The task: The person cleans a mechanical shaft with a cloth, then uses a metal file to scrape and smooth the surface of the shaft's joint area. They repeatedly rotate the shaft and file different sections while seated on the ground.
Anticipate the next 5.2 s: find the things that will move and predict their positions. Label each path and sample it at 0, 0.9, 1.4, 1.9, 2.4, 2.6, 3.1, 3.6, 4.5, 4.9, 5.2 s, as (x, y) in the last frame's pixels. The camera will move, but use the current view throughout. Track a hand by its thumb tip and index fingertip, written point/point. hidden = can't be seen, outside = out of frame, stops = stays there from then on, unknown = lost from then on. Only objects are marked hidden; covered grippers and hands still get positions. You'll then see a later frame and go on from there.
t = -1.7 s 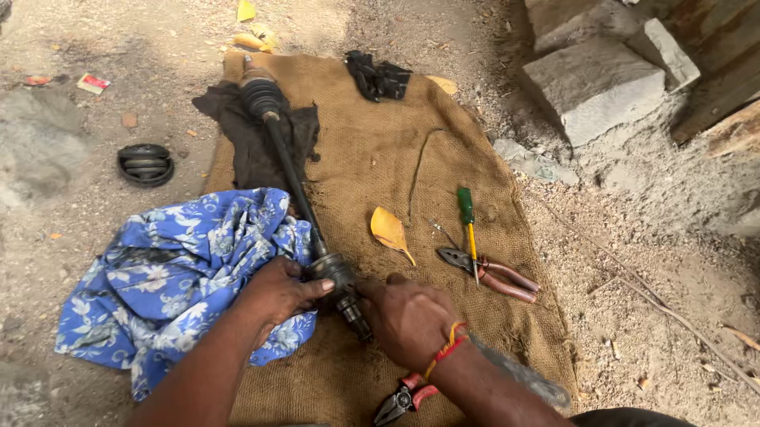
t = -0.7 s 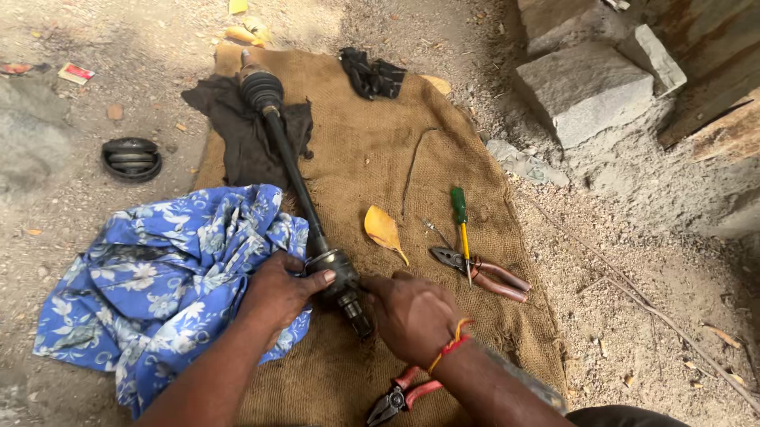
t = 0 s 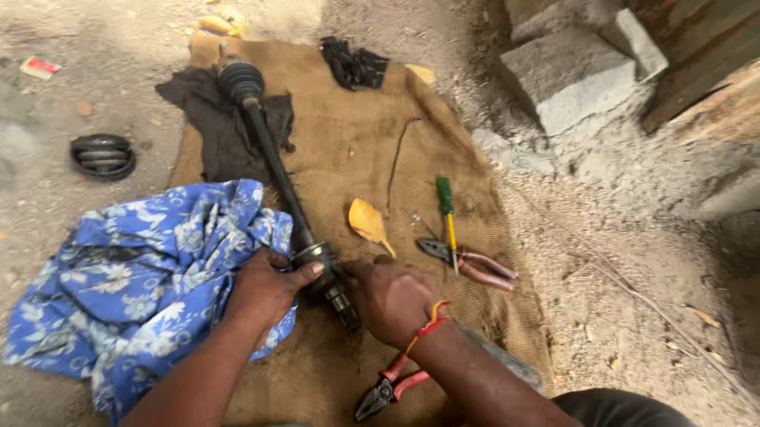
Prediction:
flat metal file: (470, 336) (473, 343) (472, 344) (466, 338) (469, 346) (474, 342) (470, 344) (470, 337) (479, 349) (486, 349) (486, 353)
left hand: (317, 270)/(286, 267) (320, 269)/(281, 263) (323, 268)/(284, 268) (317, 267)/(294, 284) (320, 269)/(294, 293) (320, 262)/(289, 279) (326, 260)/(285, 270) (319, 259)/(298, 275) (338, 252)/(306, 278) (338, 252)/(309, 282) (335, 251)/(302, 269)
right hand: (355, 290)/(349, 274) (355, 291)/(349, 275) (360, 295)/(352, 276) (368, 305)/(362, 290) (361, 301)/(355, 285) (366, 303)/(362, 290) (369, 304)/(356, 280) (366, 296)/(354, 273) (368, 291)/(354, 270) (372, 289)/(357, 268) (368, 284)/(356, 272)

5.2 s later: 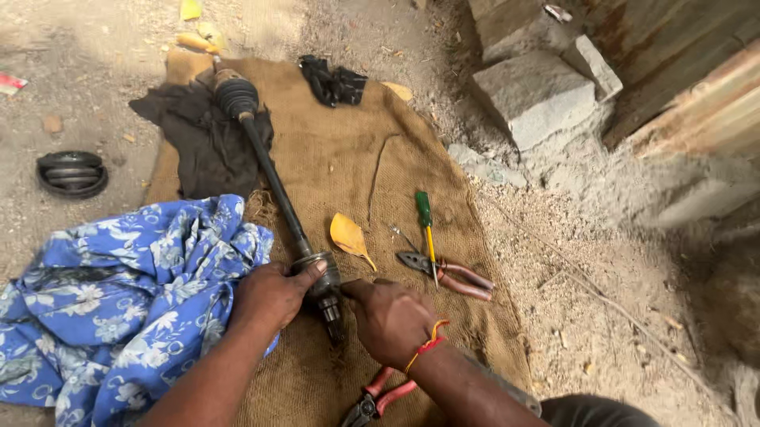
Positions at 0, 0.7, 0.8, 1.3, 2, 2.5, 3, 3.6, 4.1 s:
flat metal file: (477, 366) (474, 363) (473, 363) (471, 361) (461, 361) hidden hidden hidden hidden
left hand: (325, 269)/(290, 288) (326, 271)/(293, 290) (327, 271)/(293, 292) (328, 271)/(296, 291) (324, 272)/(292, 291) (315, 268)/(309, 286) (318, 275)/(306, 283) (325, 270)/(297, 298) (326, 267)/(295, 296)
right hand: (360, 302)/(347, 290) (360, 301)/(352, 286) (359, 303)/(351, 287) (362, 307)/(348, 286) (356, 314)/(344, 291) (355, 287)/(350, 281) (353, 284)/(352, 269) (356, 310)/(344, 292) (353, 303)/(344, 287)

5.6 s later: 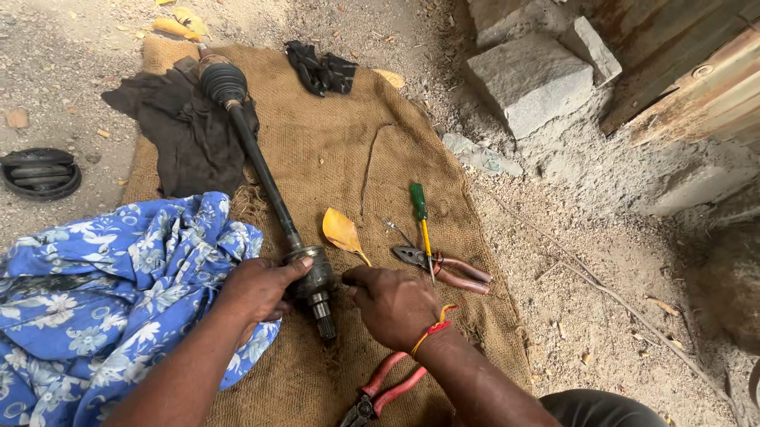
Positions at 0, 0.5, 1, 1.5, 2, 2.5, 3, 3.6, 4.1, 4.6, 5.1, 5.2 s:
flat metal file: hidden hidden hidden hidden (464, 352) (458, 346) (380, 338) (425, 338) (469, 337) (481, 354) (494, 370) (496, 374)
right hand: (351, 290)/(349, 278) (342, 289)/(336, 275) (341, 288)/(338, 275) (337, 289)/(336, 275) (338, 291)/(337, 279) (343, 292)/(341, 275) (309, 330)/(335, 312) (304, 330)/(315, 331) (333, 285)/(348, 261) (339, 289)/(335, 277) stops

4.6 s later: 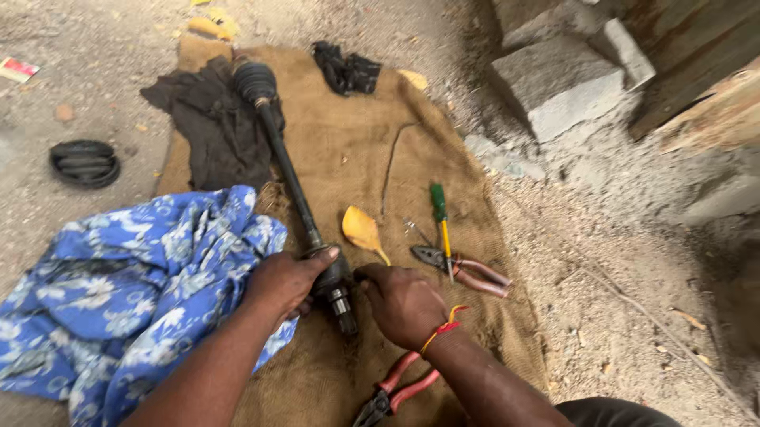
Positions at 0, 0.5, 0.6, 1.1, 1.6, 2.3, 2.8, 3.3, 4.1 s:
flat metal file: (508, 359) (520, 376) (522, 380) hidden hidden hidden outside (715, 238) (460, 292)
left hand: (337, 253)/(314, 286) (338, 255)/(314, 290) (337, 256)/(313, 291) (335, 254)/(319, 286) (331, 253)/(317, 283) (332, 252)/(313, 286) (333, 253)/(311, 284) (330, 256)/(309, 291) (351, 309)/(317, 334)
right hand: (365, 287)/(360, 276) (364, 281)/(360, 271) (366, 286)/(362, 274) (620, 157)/(611, 139) (754, 166)/(748, 142) outside outside (665, 147)/(655, 111) (372, 274)/(375, 268)

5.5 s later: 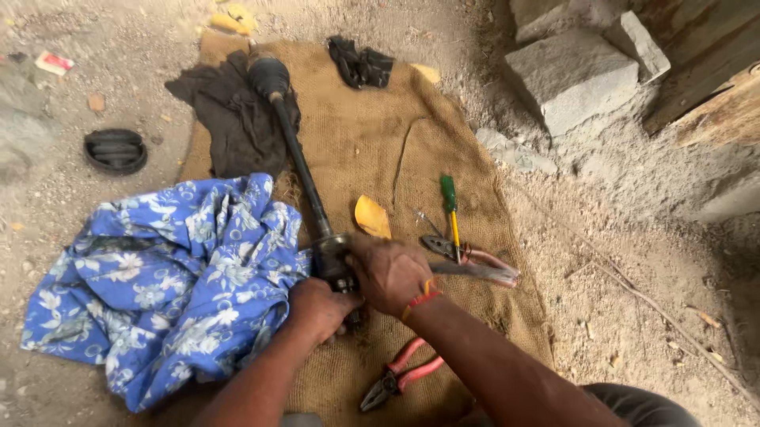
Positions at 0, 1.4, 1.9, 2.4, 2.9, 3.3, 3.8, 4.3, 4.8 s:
flat metal file: (439, 268) (466, 256) (446, 263) (452, 270) (442, 269) (446, 272) (452, 266) (452, 265) (477, 312)
right hand: (352, 268)/(354, 261) (393, 276)/(386, 260) (380, 280)/(368, 261) (378, 288)/(366, 271) (376, 290)/(365, 268) (355, 290)/(353, 261) (353, 281)/(363, 262) (357, 280)/(368, 272) (376, 269)/(371, 240)

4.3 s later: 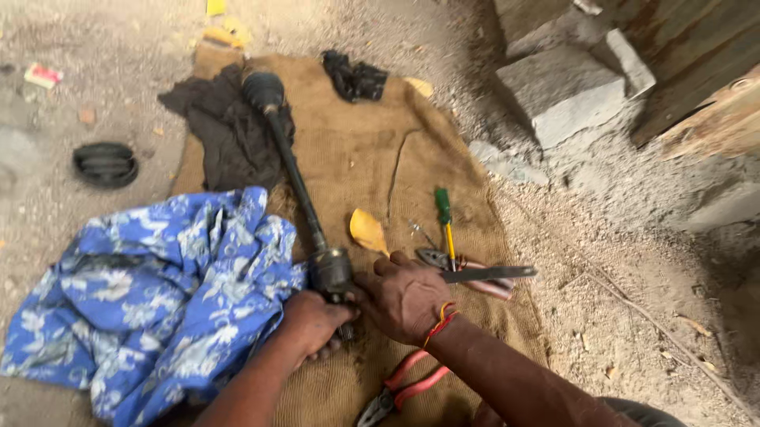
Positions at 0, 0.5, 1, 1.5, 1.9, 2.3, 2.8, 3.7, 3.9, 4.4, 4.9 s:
flat metal file: (450, 276) (476, 324) (474, 335) (471, 347) (470, 357) (465, 356) (464, 359) hidden hidden hidden hidden
right hand: (355, 292)/(366, 284) (375, 281)/(368, 251) (360, 290)/(357, 276) (361, 288)/(357, 273) (360, 293)/(358, 282) (361, 288)/(354, 275) (362, 298)/(351, 281) (363, 288)/(359, 274) (366, 284)/(359, 267) (370, 288)/(367, 274) (373, 286)/(370, 274)

